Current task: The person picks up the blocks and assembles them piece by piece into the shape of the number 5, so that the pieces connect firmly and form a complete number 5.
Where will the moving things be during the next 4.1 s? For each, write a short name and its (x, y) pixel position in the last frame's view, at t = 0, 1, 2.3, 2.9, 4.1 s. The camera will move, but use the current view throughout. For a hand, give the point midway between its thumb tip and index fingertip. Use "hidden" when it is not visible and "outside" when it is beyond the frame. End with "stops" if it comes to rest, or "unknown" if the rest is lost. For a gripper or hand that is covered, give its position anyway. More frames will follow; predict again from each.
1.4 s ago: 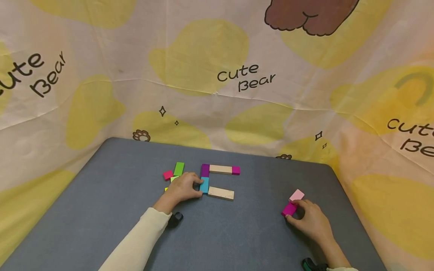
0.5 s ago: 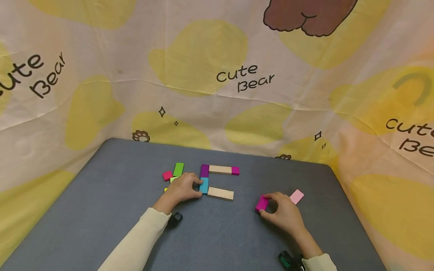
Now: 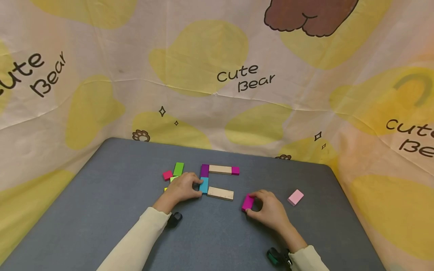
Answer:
magenta rectangular block: (248, 202) (238, 202) stops
right hand: (246, 204) (235, 204) (240, 196) (261, 191) (288, 195)

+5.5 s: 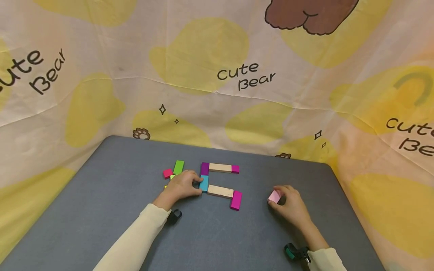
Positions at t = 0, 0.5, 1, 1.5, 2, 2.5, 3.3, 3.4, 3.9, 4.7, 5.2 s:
light pink rectangular block: (275, 196) (256, 203) (244, 211) (231, 219) (229, 222) (229, 221) stops
right hand: (269, 196) (251, 203) (237, 212) (226, 220) (223, 224) (223, 225) (228, 223) stops

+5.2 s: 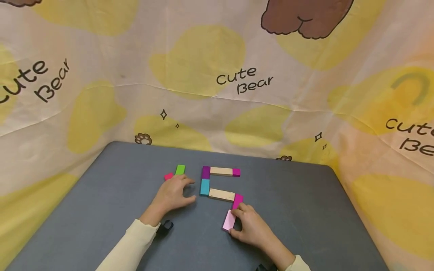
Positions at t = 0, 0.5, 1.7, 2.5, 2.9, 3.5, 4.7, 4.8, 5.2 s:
green rectangular block: (180, 170) (180, 170) (180, 170) (180, 171) (182, 169) (184, 175) (200, 211) (203, 214) (208, 223)
left hand: (192, 191) (182, 189) (178, 170) (181, 171) (181, 171) (184, 177) (199, 212) (200, 215) (205, 225)

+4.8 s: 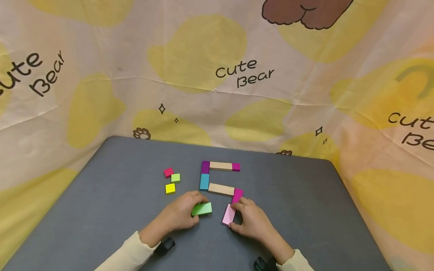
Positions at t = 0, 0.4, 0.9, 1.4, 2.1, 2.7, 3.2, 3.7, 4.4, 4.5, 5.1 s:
green rectangular block: (202, 209) (207, 218) (210, 220) stops
yellow square block: (170, 188) (170, 188) (170, 188) (170, 188) (170, 188) (170, 188) (170, 188) (170, 188) (185, 205) (187, 208) (195, 216)
left hand: (200, 210) (204, 220) (206, 222) (209, 222) (210, 219) (176, 193) (166, 189) (165, 191) (179, 207) (182, 210) (191, 218)

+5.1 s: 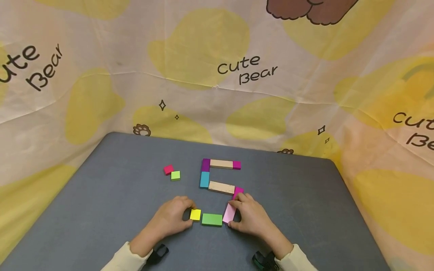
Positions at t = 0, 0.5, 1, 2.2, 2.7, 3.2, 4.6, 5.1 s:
light green square block: (176, 175) (176, 175) (176, 175) (175, 175) (175, 176) (176, 176) (188, 206) (189, 206)
left hand: (191, 216) (192, 219) (193, 210) (176, 177) (174, 176) (175, 177) (187, 208) (189, 208)

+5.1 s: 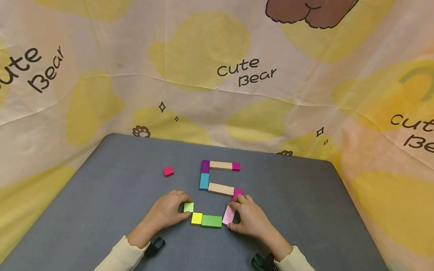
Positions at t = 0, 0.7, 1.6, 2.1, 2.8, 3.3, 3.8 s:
red square block: (168, 172) (168, 172) (168, 172) (169, 171) (174, 177) (181, 190) (184, 198)
left hand: (188, 209) (190, 211) (168, 174) (165, 172) (170, 179) (177, 192) (180, 199)

